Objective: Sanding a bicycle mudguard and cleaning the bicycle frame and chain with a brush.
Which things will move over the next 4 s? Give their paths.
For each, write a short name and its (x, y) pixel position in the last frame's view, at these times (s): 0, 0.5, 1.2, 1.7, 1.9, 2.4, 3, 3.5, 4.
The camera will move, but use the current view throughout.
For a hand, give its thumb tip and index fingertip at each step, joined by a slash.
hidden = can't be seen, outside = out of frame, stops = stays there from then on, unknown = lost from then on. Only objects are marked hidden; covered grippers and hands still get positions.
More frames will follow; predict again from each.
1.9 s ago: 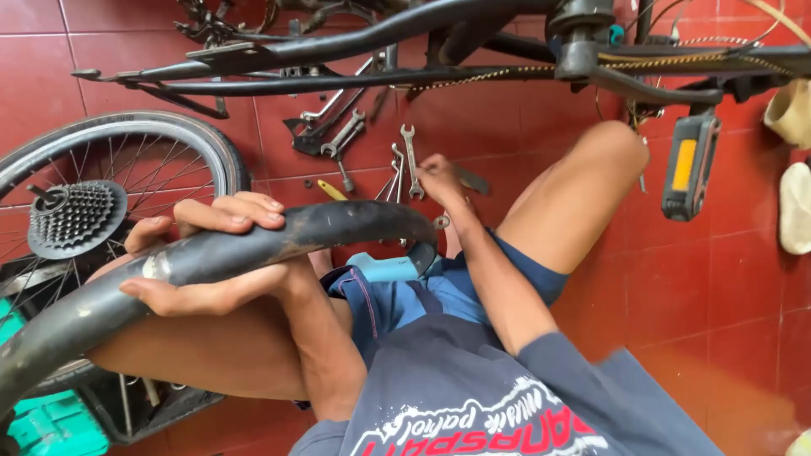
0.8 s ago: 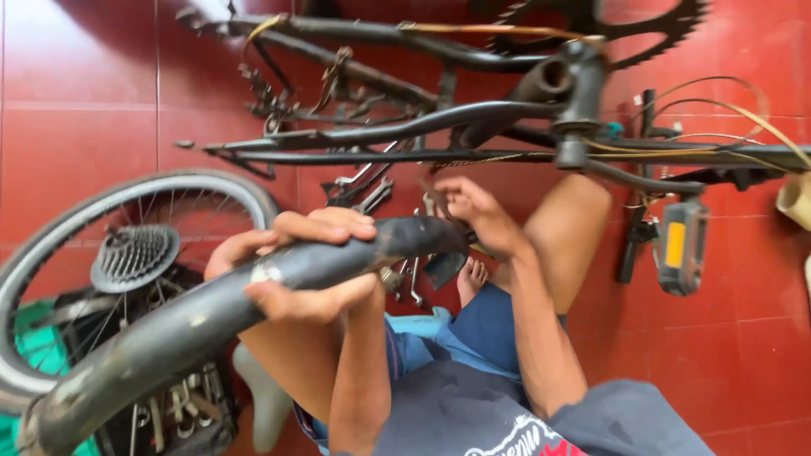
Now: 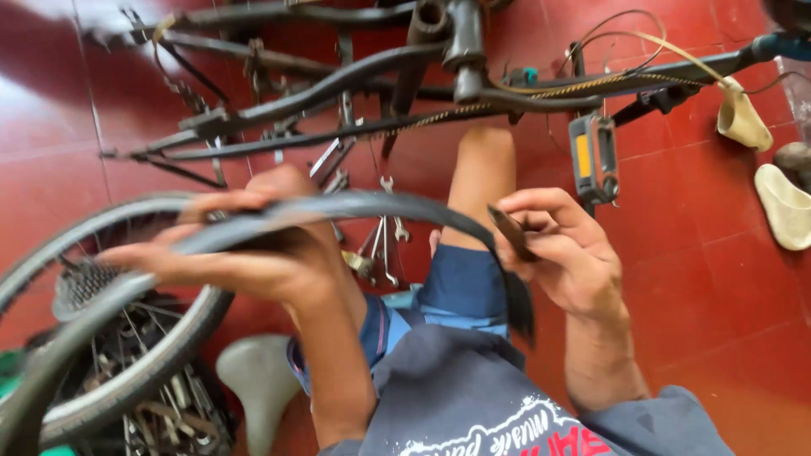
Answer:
black bicycle mudguard: (272, 218) (331, 273) (326, 269) (316, 274) (310, 274) (308, 251) (326, 248) stops
folded brown sandpaper: (509, 233) (459, 231) (451, 226) (403, 251) (380, 267) (409, 225) (412, 234) (402, 243) (405, 246)
left hand: (114, 272)/(224, 225) (305, 268)/(326, 263) (342, 255)/(321, 259) (320, 272)/(320, 262) (324, 280)/(322, 260) (361, 232)/(333, 227) (379, 237)/(356, 222) (383, 244)/(356, 233) (384, 244)/(357, 231)
right hand: (534, 241)/(509, 205) (465, 215)/(450, 219) (471, 222)/(460, 212) (408, 262)/(400, 241) (380, 277)/(373, 262) (395, 234)/(399, 213) (404, 236)/(404, 228) (406, 243)/(400, 238) (407, 244)/(402, 242)

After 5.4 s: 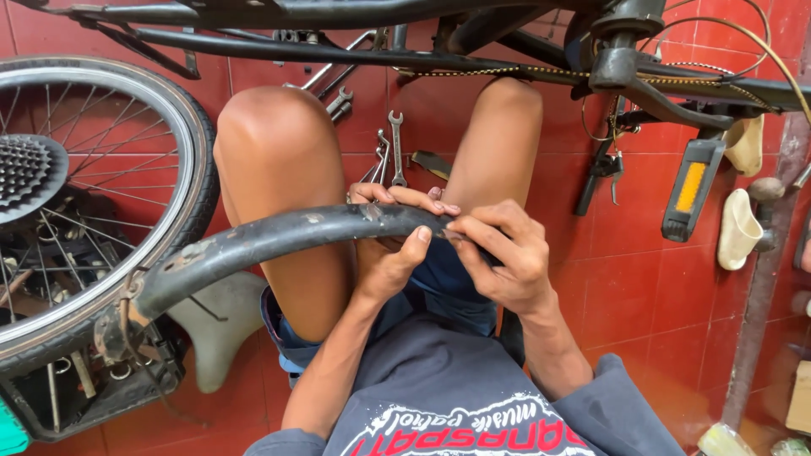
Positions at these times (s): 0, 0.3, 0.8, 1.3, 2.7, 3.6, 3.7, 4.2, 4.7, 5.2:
folded brown sandpaper: (452, 234) (454, 237) (463, 239) (462, 242) (462, 241) (465, 243) (478, 245) (476, 248) (500, 253) (478, 249)
right hand: (451, 227)/(450, 227) (455, 233)/(453, 232) (463, 234)/(460, 231) (461, 240)/(461, 235) (464, 239)/(459, 237) (469, 238)/(465, 235) (482, 244)/(478, 240) (480, 245)/(478, 240) (508, 247)/(505, 249) (481, 246)/(479, 243)

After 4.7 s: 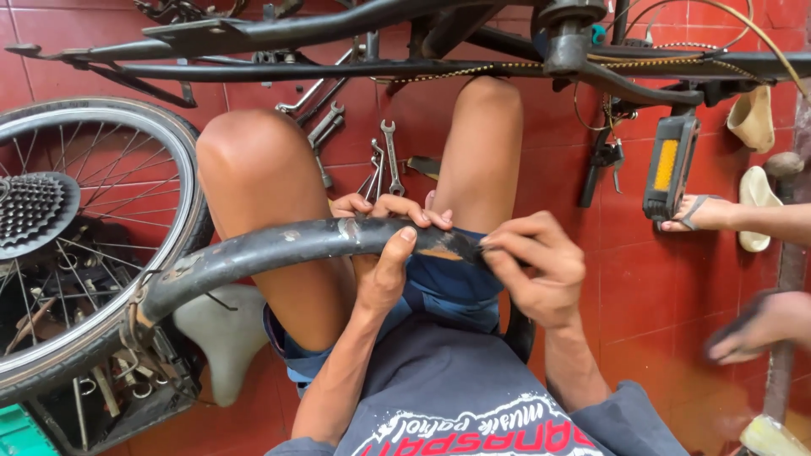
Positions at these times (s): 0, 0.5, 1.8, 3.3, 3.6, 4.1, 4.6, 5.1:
folded brown sandpaper: (482, 251) (457, 248) (448, 241) (450, 244) (453, 245) (432, 245) (428, 248) (451, 246)
right hand: (489, 244)/(487, 246) (461, 245)/(459, 242) (454, 234)/(448, 238) (458, 241)/(453, 243) (456, 245)/(455, 244) (437, 240)/(434, 240) (431, 244)/(428, 240) (454, 245)/(451, 246)

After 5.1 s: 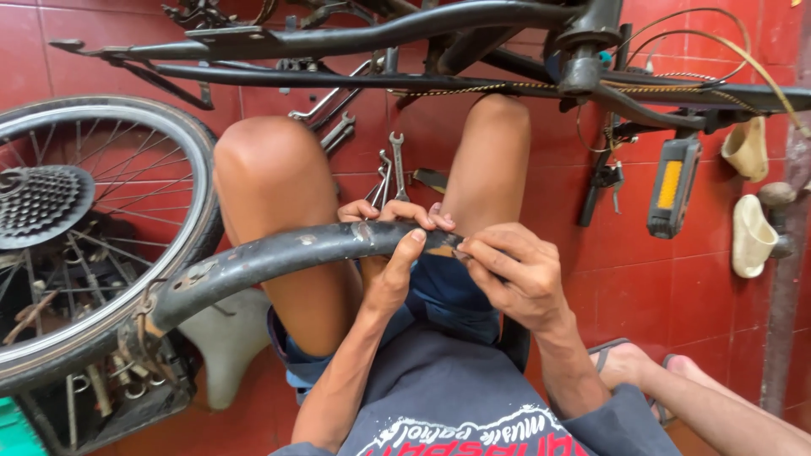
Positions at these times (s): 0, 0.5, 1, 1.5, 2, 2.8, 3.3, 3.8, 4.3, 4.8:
black bicycle mudguard: (345, 241) (345, 237) (341, 240) (342, 239) (343, 238) (347, 242) (340, 250) (296, 264) (303, 258) (336, 232)
folded brown sandpaper: (461, 251) (457, 251) (480, 255) (462, 257) (455, 252) (447, 255) hidden hidden hidden hidden
yellow-handled brush: hidden hidden hidden hidden hidden hidden (331, 197) (331, 197) (364, 147) (548, 272)
left hand: (419, 228)/(385, 209) (423, 226)/(403, 210) (418, 228)/(386, 212) (419, 227)/(389, 211) (422, 227)/(396, 214) (423, 230)/(389, 215) (403, 241)/(363, 219) (362, 243)/(317, 228) (370, 235)/(331, 222) (399, 225)/(360, 214)
right hand: (464, 250)/(462, 251) (462, 249)/(458, 248) (484, 254)/(480, 256) (466, 257)/(466, 257) (457, 251)/(455, 248) (451, 250)/(447, 252) (447, 155)/(441, 141) (347, 197)/(356, 181) (355, 199)/(371, 177) (471, 282)/(463, 261)

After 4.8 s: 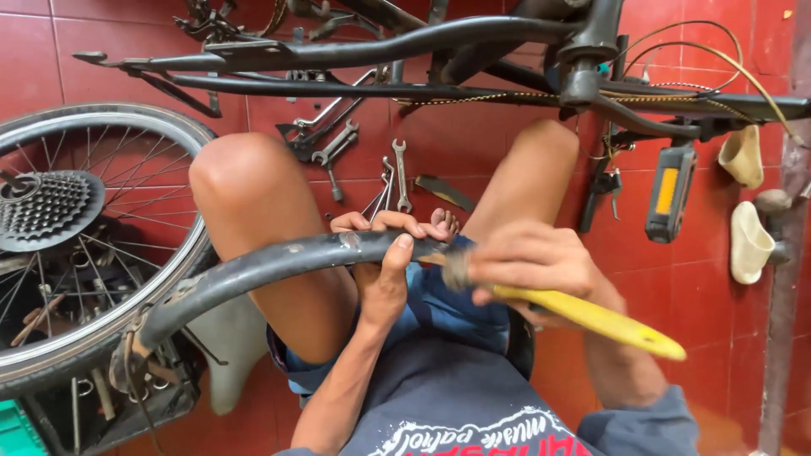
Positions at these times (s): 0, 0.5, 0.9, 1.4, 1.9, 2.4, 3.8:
black bicycle mudguard: (345, 248) (339, 252) (332, 254) (321, 272) (318, 267) (326, 268) (332, 276)
yellow-handled brush: (558, 304) (532, 307) (538, 250) (536, 191) (494, 301) (483, 254) (407, 219)
left hand: (407, 241)/(368, 230) (406, 236)/(361, 230) (395, 238)/(354, 228) (381, 259)/(344, 242) (385, 253)/(339, 238) (386, 249)/(348, 244) (382, 265)/(345, 242)
right hand: (479, 301)/(470, 279) (454, 281)/(451, 259) (492, 251)/(468, 288) (497, 215)/(481, 214) (412, 301)/(409, 281) (424, 255)/(431, 266) (506, 237)/(482, 213)

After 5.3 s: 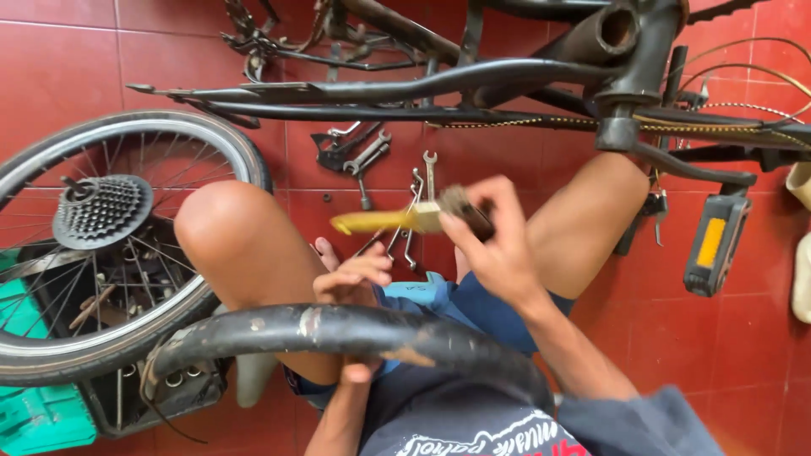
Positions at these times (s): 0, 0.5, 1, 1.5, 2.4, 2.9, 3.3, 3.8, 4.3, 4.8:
black bicycle mudguard: (323, 329) (330, 344) (351, 335) (373, 335) (373, 337) (363, 343) (356, 344) (363, 342) (345, 350) (350, 344)
folded brown sandpaper: (479, 223) (585, 260) outside outside (740, 153) outside outside outside hidden hidden
yellow-handled brush: (412, 219) (485, 225) (694, 11) outside stops
left hand: (354, 316)/(360, 289) (313, 370)/(346, 298) (335, 357)/(339, 299) (363, 351)/(362, 290) (363, 354)/(366, 293) (358, 357)/(360, 294) (354, 360)/(354, 298) (355, 362)/(358, 302) (355, 366)/(358, 307) (375, 364)/(363, 306)
right hand: (443, 216)/(462, 205) (537, 270)/(538, 214) outside outside (753, 176)/(758, 122) outside outside outside unknown

